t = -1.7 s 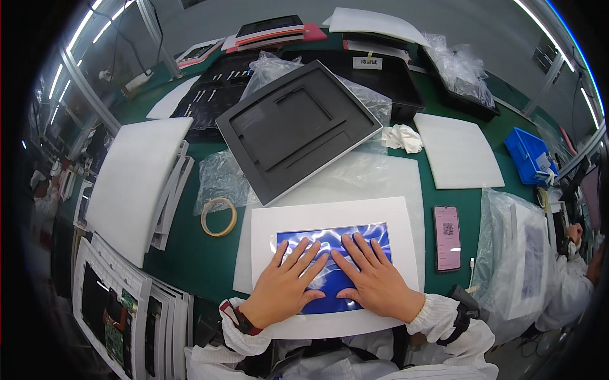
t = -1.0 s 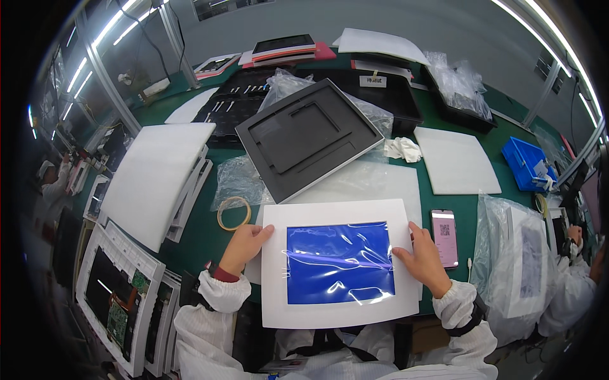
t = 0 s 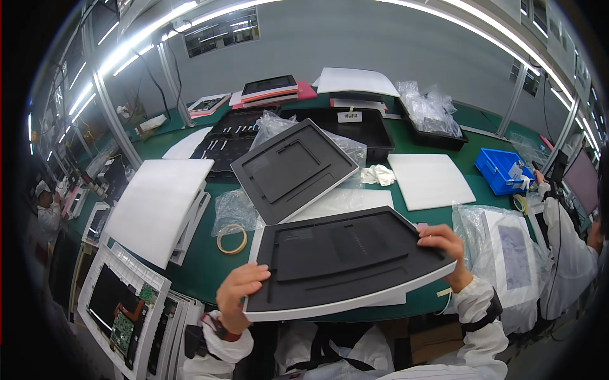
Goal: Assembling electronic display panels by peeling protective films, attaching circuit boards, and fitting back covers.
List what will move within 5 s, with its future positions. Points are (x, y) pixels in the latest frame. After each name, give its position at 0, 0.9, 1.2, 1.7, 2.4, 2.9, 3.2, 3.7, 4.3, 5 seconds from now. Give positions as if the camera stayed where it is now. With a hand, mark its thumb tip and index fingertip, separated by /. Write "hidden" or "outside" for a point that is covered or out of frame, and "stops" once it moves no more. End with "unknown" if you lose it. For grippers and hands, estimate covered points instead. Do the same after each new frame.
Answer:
white-framed display panel with black back: (344, 258) (340, 270) stops
small black cover plate: (366, 239) (363, 263) (362, 263) (362, 262) (358, 261) (362, 260) (371, 242) (384, 245) (369, 250) (335, 268)
small clear plastic bag: (235, 210) (235, 210) (235, 210) (235, 210) (235, 210) (235, 210) (235, 210) (237, 209) (224, 243) (228, 261)
left hand: (268, 291)/(258, 284) (354, 327)/(356, 299) (357, 326)/(359, 295) (358, 326)/(359, 294) (358, 323)/(367, 288) (358, 323)/(365, 285) (322, 309)/(311, 274) (253, 226)/(253, 221) (251, 268)/(251, 249) (252, 274)/(244, 264)
right hand: (422, 254)/(423, 242) (360, 244)/(354, 233) (362, 240)/(351, 229) (359, 240)/(352, 232) (361, 240)/(348, 230) (362, 236)/(357, 230) (380, 221)/(380, 214) (405, 227)/(400, 224) (390, 233)/(386, 230) (355, 243)/(350, 242)

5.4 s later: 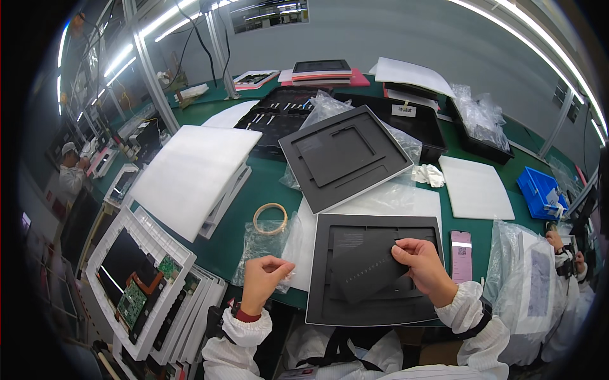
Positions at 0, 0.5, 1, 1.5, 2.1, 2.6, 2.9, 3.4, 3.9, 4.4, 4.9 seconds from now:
small black cover plate: (370, 269) (366, 265) (348, 263) (346, 273) (336, 281) (317, 261) (314, 250) (313, 235) (312, 244) (299, 249) (386, 213)
small clear plastic bag: (265, 253) (276, 259) (281, 268) (283, 266) (284, 267) (300, 262) (301, 255) (307, 243) (327, 248) (318, 245) (383, 215)
left hand: (290, 263)/(290, 264) (295, 269)/(295, 270) (304, 278)/(303, 277) (298, 277)/(298, 273) (299, 284)/(301, 280) (322, 295)/(326, 289) (345, 303)/(352, 296) (350, 307)/(358, 302) (369, 328)/(370, 318) (303, 266)/(297, 247) (332, 268)/(322, 244)
right hand: (394, 247)/(391, 245) (391, 245)/(385, 246) (367, 241)/(367, 242) (365, 249)/(366, 252) (351, 263)/(351, 265) (330, 269)/(340, 263) (322, 264)/(333, 244) (329, 256)/(322, 239) (327, 246)/(319, 234) (377, 241)/(368, 224) (394, 202)/(388, 198)

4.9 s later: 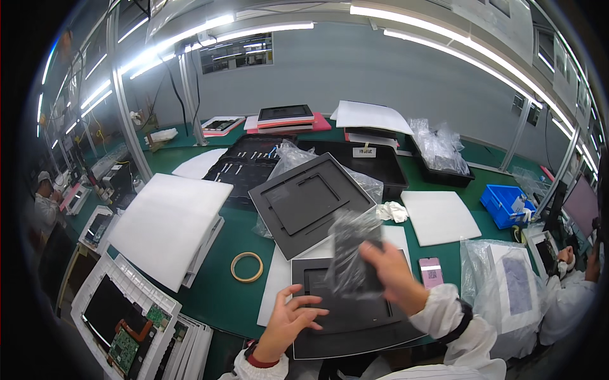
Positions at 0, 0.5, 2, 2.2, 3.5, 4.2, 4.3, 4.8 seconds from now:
white-framed display panel with black back: (354, 306) hidden (357, 299) (362, 300) (570, 264) (545, 264) (539, 269) (526, 283)
small black cover plate: (358, 255) (381, 152) hidden hidden hidden hidden hidden hidden
small clear plastic bag: (355, 256) (380, 152) (341, 158) stops
left hand: (313, 308)/(301, 288) (262, 323)/(255, 324) (293, 336)/(284, 322) (298, 335)/(289, 327) (488, 296)/(489, 286) (501, 288)/(502, 277) (499, 286)/(501, 276) (489, 277)/(491, 265)
right hand: (364, 244)/(358, 241) (379, 146)/(382, 142) (413, 315)/(421, 302) (413, 311)/(420, 299) unknown

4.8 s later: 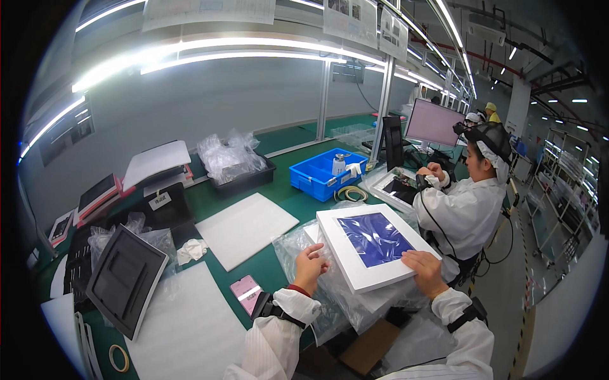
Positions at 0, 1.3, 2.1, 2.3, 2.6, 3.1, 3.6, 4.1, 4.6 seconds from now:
white-framed display panel with black back: (127, 278) (124, 280) (176, 335) (212, 349) (195, 342) (197, 350) stops
left hand: (326, 259)/(323, 245) (107, 307)/(109, 307) (121, 373)/(131, 365) (148, 379)/(156, 374) (141, 376)/(143, 369) outside outside (147, 374)/(153, 377) (147, 372)/(153, 374)
right hand: (414, 263)/(407, 258) outside outside outside (337, 357)/(337, 354) (318, 333)/(319, 332) (279, 306)/(281, 305) (255, 296)/(257, 295) (257, 295)/(258, 294)

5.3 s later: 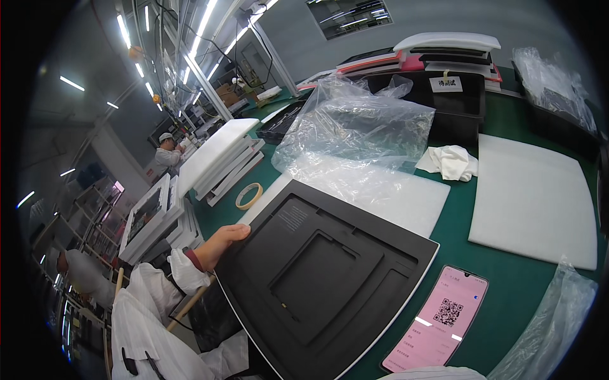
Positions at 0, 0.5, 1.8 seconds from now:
left hand: (248, 226)/(256, 234) (249, 227)/(259, 233) (272, 249)/(285, 242)
right hand: (473, 286)/(475, 286) (477, 302)/(478, 300) unknown

